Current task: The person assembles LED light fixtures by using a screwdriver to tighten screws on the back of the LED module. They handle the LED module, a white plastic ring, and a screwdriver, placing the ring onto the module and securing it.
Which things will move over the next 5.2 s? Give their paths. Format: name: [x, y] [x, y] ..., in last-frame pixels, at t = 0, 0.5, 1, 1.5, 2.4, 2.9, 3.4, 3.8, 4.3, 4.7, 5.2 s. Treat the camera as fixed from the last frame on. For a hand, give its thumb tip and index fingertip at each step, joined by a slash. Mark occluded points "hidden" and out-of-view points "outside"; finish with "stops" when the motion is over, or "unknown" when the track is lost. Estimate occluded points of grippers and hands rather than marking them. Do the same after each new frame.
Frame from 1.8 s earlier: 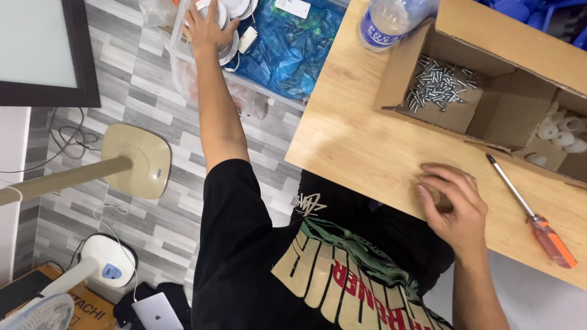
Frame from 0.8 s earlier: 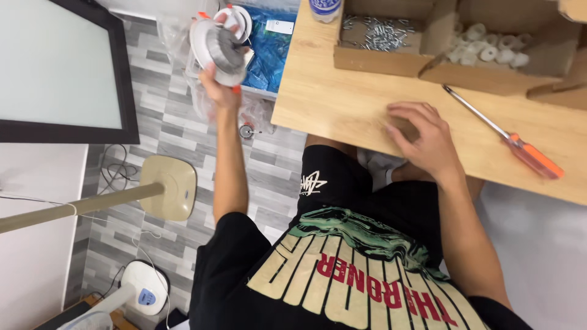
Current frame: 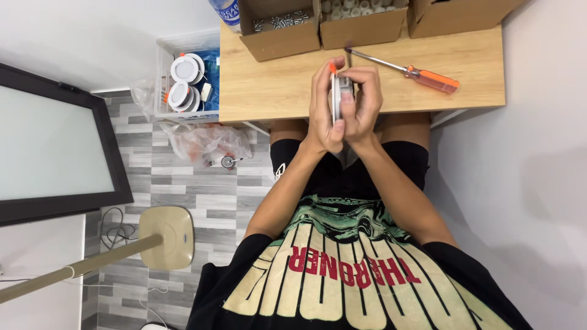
gray LED module with orange clips and black wire: [346, 92] [346, 88] [362, 65] [355, 68] [354, 97] [359, 98] stops
white plastic ring: [335, 94] [328, 89] [308, 79] stops
orange-handled screwdriver: [406, 71] [406, 71] [406, 71] [406, 71] [406, 71] [406, 74] [458, 68] [432, 86] [422, 84] [413, 78] [397, 74]
left hand: [340, 124]/[334, 69] [325, 88]/[340, 60] [283, 75]/[311, 55] [272, 75]/[268, 59] [371, 122]/[345, 84] [376, 119]/[353, 84] stops
right hand: [349, 97]/[344, 83] [346, 93]/[347, 76] [382, 52]/[366, 48] [376, 53]/[356, 48] [378, 86]/[361, 80] [421, 87]/[428, 77] [501, 70]/[484, 56] [482, 68]/[464, 78] [465, 64]/[452, 74] [444, 69]/[435, 75] [400, 70]/[397, 71]

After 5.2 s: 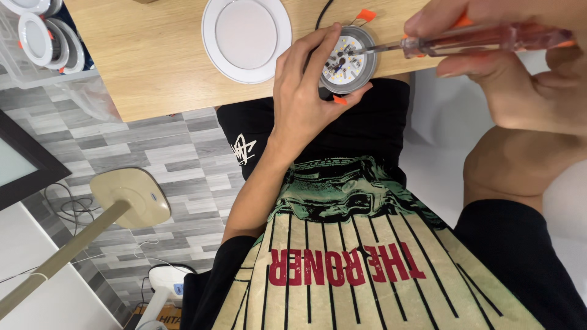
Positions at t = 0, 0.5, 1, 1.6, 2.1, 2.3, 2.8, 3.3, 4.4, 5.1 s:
orange-handled screwdriver: [427, 44] [438, 40] [455, 52] [434, 79] [414, 97] [412, 99] [449, 96] [431, 68] [411, 76] [476, 106]
right hand: [437, 41]/[427, 37] [424, 49]/[430, 38] [465, 62]/outside [467, 95]/[425, 82] [395, 132]/[398, 82] [391, 126]/[397, 86] [436, 118]/[448, 84] [408, 71]/[437, 52] [406, 85]/[409, 66] [500, 121]/[475, 89]

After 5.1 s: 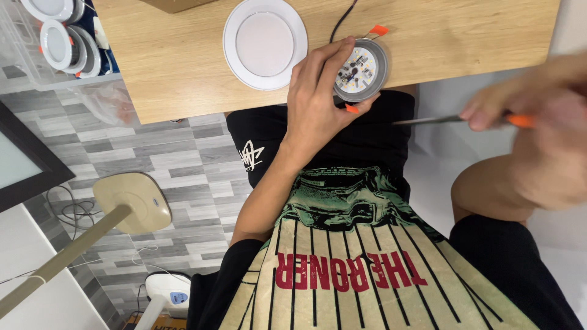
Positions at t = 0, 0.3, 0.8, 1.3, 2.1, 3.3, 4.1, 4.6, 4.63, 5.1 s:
gray LED module with orange clips and black wire: [358, 71] [358, 71] [359, 72] [359, 71] [358, 73] [353, 123] [354, 147] [353, 154] stops
orange-handled screwdriver: [477, 118] [402, 78] [388, 79] [390, 77] [386, 66] [416, 134] [440, 162] [440, 168] [440, 168] [439, 163]
left hand: [375, 93]/[352, 49] [374, 94]/[354, 47] [366, 96]/[356, 49] [368, 96]/[356, 47] [376, 94]/[357, 48] [366, 161]/[355, 117] [342, 188]/[314, 174] [324, 184]/[302, 181] stops
right hand: [500, 133]/[476, 103] [376, 80]/[390, 73] [374, 82]/[386, 81] [373, 78]/[388, 84] [372, 73]/[370, 65] [372, 124]/[380, 106] [381, 161]/[417, 138] [410, 146]/[420, 141] [401, 150]/[418, 141] [403, 153]/[417, 137]

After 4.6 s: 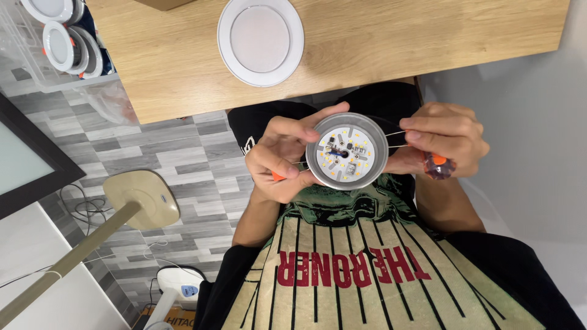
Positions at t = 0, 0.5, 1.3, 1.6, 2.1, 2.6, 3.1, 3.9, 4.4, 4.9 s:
gray LED module with orange clips and black wire: [347, 151] [344, 150] [343, 132] [338, 111] [339, 127] [309, 98] [318, 103] [311, 113] [316, 118] [320, 123]
orange-handled screwdriver: [437, 164] [436, 159] [427, 138] [419, 120] [395, 107] [423, 89] [384, 107] [385, 107] [396, 102] [406, 99]
left hand: [315, 182]/[293, 179] [315, 180]/[294, 178] [325, 159]/[288, 125] [324, 138]/[286, 137] [326, 142]/[320, 107] [307, 131]/[298, 118] [332, 132]/[315, 121] [328, 127]/[318, 101] [334, 129]/[325, 109] [335, 138]/[326, 116]
right hand: [397, 146]/[415, 137] [399, 149]/[414, 133] [359, 158]/[401, 112] [352, 132]/[400, 110] [349, 130]/[369, 102] [400, 91]/[387, 74] [342, 116]/[352, 94] [350, 101]/[348, 96] [363, 95]/[361, 90] [369, 95]/[367, 91]

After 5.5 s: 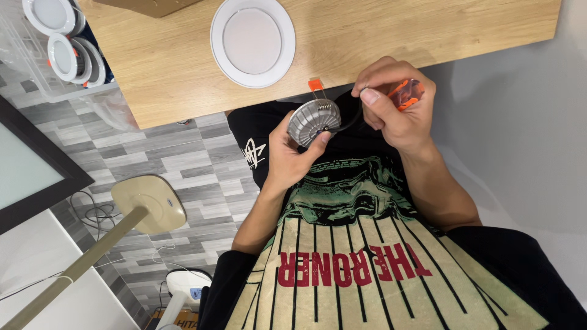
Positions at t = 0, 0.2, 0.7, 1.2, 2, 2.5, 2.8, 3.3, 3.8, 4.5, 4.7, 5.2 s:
gray LED module with orange clips and black wire: [315, 123] [314, 123] [314, 124] [314, 125] [314, 125] [312, 124] [311, 122] [308, 122] [303, 126] [305, 117] [305, 116] [310, 119]
orange-handled screwdriver: [404, 95] [405, 96] [404, 96] [402, 94] [399, 92] [396, 94] [396, 91] [393, 90] [384, 97] [376, 98] [376, 98] [376, 104]
left hand: [331, 138]/[322, 116] [330, 138]/[322, 117] [329, 139]/[322, 118] [329, 140]/[321, 119] [329, 140]/[321, 118] [327, 140]/[319, 118] [322, 139]/[313, 117] [315, 138]/[303, 127] [305, 138]/[297, 124] [304, 136]/[304, 106] [301, 131]/[308, 99] [319, 144]/[300, 123]
right hand: [367, 93]/[366, 90] [370, 94]/[368, 91] [369, 92]/[367, 90] [366, 89]/[368, 81] [361, 87]/[370, 79] [359, 88]/[362, 80] [358, 86]/[363, 79] [356, 85]/[360, 78] [347, 96]/[350, 87] [346, 93]/[348, 63] [347, 94]/[347, 63] [350, 103]/[340, 73]

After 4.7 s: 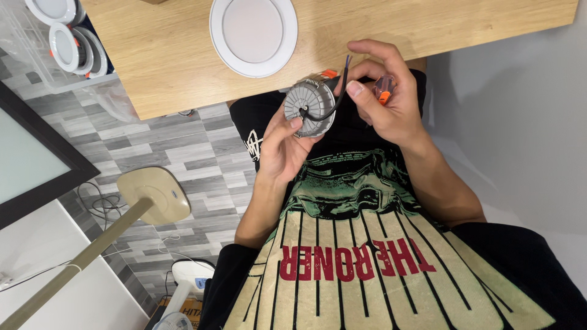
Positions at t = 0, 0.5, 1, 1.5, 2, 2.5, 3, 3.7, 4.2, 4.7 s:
gray LED module with orange clips and black wire: [309, 109] [314, 112] [316, 121] [311, 122] [300, 113] hidden hidden hidden hidden hidden
white plastic ring: [253, 29] [253, 29] [253, 29] [253, 29] [253, 29] [253, 29] [253, 29] [247, 25] [260, 48] [287, 58]
frosted white diffuser disc: [253, 28] [253, 28] [253, 28] [253, 28] [253, 28] [253, 28] [253, 28] [254, 26] [262, 47] [288, 57]
orange-handled screwdriver: [382, 91] [383, 97] [378, 107] [378, 110] [380, 107] [382, 117] [386, 118] [423, 38] outside [418, 3]
left hand: [305, 125]/[313, 92] [324, 138]/[304, 116] [326, 140]/[315, 132] [316, 142]/[326, 151] [300, 133]/[301, 127] outside unknown
right hand: [353, 87]/[354, 54] [356, 96]/[346, 65] [339, 114]/[332, 94] [340, 112]/[331, 96] [343, 120]/[339, 91] [350, 131]/[341, 108] [354, 129]/[345, 111] [338, 59]/[355, 35] [329, 40]/[342, 15] [329, 67]/[330, 21]

